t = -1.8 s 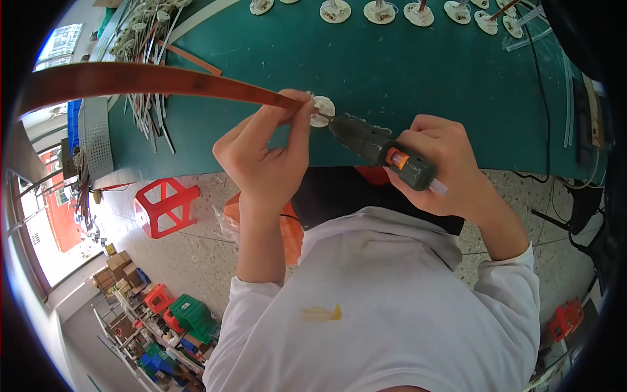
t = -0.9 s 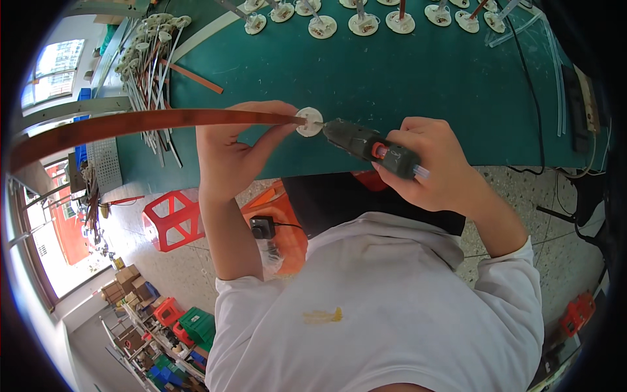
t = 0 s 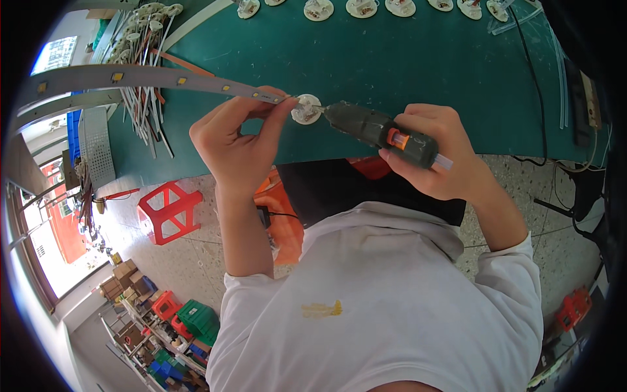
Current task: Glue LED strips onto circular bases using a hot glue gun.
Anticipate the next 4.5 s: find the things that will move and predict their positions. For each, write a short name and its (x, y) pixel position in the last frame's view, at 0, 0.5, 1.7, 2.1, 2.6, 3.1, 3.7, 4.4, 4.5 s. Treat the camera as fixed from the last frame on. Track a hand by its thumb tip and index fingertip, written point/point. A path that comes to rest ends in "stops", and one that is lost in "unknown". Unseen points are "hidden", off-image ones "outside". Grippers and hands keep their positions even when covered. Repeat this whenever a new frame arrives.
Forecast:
dark hot glue gun: (378, 131) (369, 132) (370, 139) (372, 141) (374, 143) (381, 130) (446, 92) (437, 103) (436, 111)
LED strip with round white base: (176, 79) (186, 67) (181, 57) (183, 59) (184, 72) (155, 93) outside outside outside
left hand: (285, 99)/(276, 95) (292, 99)/(283, 99) (292, 92)/(279, 90) (290, 92)/(279, 90) (295, 96)/(284, 95) (292, 93)/(280, 99) outside/(252, 1) (265, 77)/(266, 69) (289, 97)/(283, 95)

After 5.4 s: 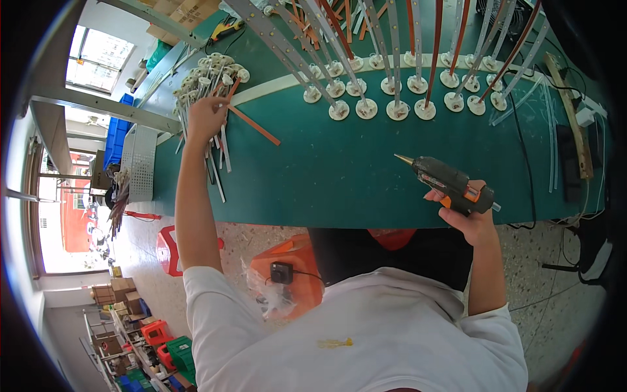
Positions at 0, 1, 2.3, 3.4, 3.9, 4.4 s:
dark hot glue gun: (449, 182) (445, 182) (363, 214) (346, 207) stops
LED strip with round white base: (223, 104) (223, 119) (221, 154) (218, 146) stops
left hand: (223, 105)/(224, 94) (265, 139)/(260, 135) (302, 173)/(301, 169) stops
right hand: (441, 213)/(440, 188) (437, 214)/(435, 196) (375, 231)/(376, 219) (366, 221)/(371, 216) stops

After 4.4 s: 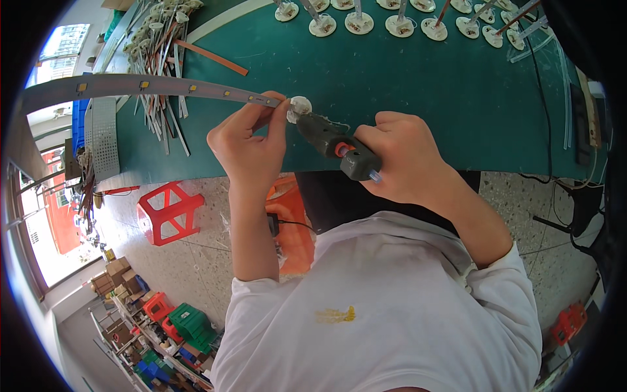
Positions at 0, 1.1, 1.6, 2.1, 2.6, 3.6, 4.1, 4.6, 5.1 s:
dark hot glue gun: (335, 142) (338, 139) (341, 137) (337, 140) (336, 140) (340, 139) (334, 142) (338, 143) (463, 107)
LED strip with round white base: (165, 86) (163, 87) (170, 74) (164, 86) (163, 81) (170, 71) (174, 72) (172, 70) (163, 32)
left hand: (280, 103)/(277, 97) (268, 112)/(276, 98) (274, 102)/(274, 93) (277, 106)/(274, 97) (276, 104)/(274, 97) (278, 103)/(277, 95) (279, 104)/(280, 94) (276, 103)/(277, 94) (253, 46)/(250, 42)
right hand: (361, 163)/(368, 151) (360, 159)/(370, 152) (361, 160)/(369, 149) (359, 159)/(371, 152) (359, 159)/(370, 152) (362, 161)/(374, 153) (359, 162)/(371, 153) (360, 165)/(372, 156) (455, 137)/(449, 122)

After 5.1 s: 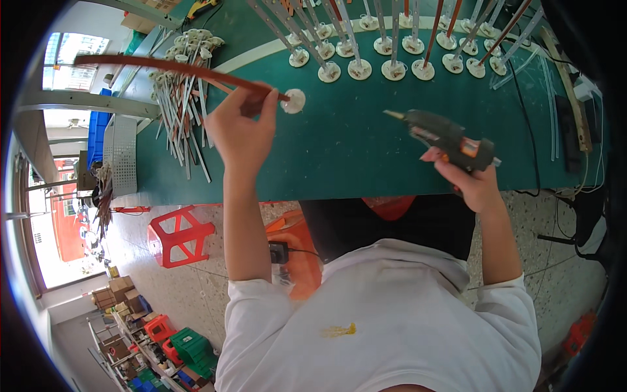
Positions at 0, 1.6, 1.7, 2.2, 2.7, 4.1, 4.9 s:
dark hot glue gun: (447, 137) (462, 131) (458, 135) (373, 177) (396, 153) (408, 157) (418, 154)
LED strip with round white base: (191, 70) (293, 74) stops
LED strip with round white base: (218, 85) (239, 106) (181, 115) (199, 151) (197, 148) (116, 168) (164, 175)
left hand: (270, 92)/(267, 88) (226, 107)/(225, 104) (190, 113)/(190, 104) (246, 140)/(245, 134) (247, 137)/(243, 129) (141, 162)/(144, 162) (151, 165)/(148, 153)
right hand: (441, 165)/(435, 152) (453, 154)/(445, 142) (448, 157)/(442, 147) (380, 196)/(394, 187) (398, 174)/(395, 165) (409, 177)/(402, 166) (417, 176)/(408, 158)

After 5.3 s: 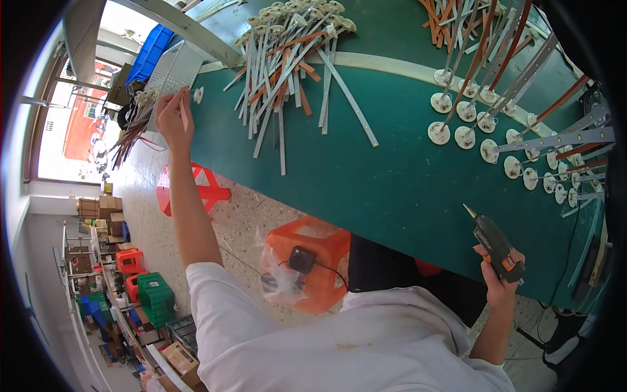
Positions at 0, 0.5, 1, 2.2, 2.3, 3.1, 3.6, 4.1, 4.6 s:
dark hot glue gun: (498, 246) (492, 244) (492, 248) (488, 245) (487, 244) (486, 247) (429, 259) (421, 249) (418, 250)
LED strip with round white base: (184, 110) (238, 152) (274, 215) (294, 171) (297, 169) (298, 171) (295, 182) (291, 180) (291, 175)
left hand: (187, 95)/(188, 90) (333, 162)/(333, 157) (365, 187)/(363, 183) (381, 196)/(378, 196) (381, 196)/(379, 195) (381, 195)/(380, 195) (383, 199)/(386, 198) stops
right hand: (485, 264)/(488, 245) (479, 259)/(481, 245) (478, 263)/(483, 255) (475, 263)/(485, 253) (475, 263)/(484, 253) (475, 264)/(485, 255) (436, 279)/(443, 267) (427, 268)/(436, 258) (428, 268)/(437, 262)

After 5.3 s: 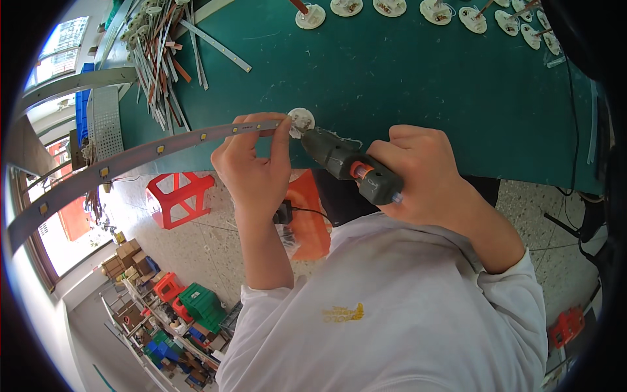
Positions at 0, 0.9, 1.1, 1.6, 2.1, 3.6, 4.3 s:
LED strip with round white base: (160, 149) (159, 154) (156, 142) (162, 157) (157, 116) (157, 132) (158, 131)
left hand: (283, 122)/(281, 121) (272, 129)/(276, 111) (273, 129)/(280, 114) (276, 127)/(282, 112) (272, 124)/(274, 112) (272, 122)/(266, 119) (275, 121)/(267, 123)

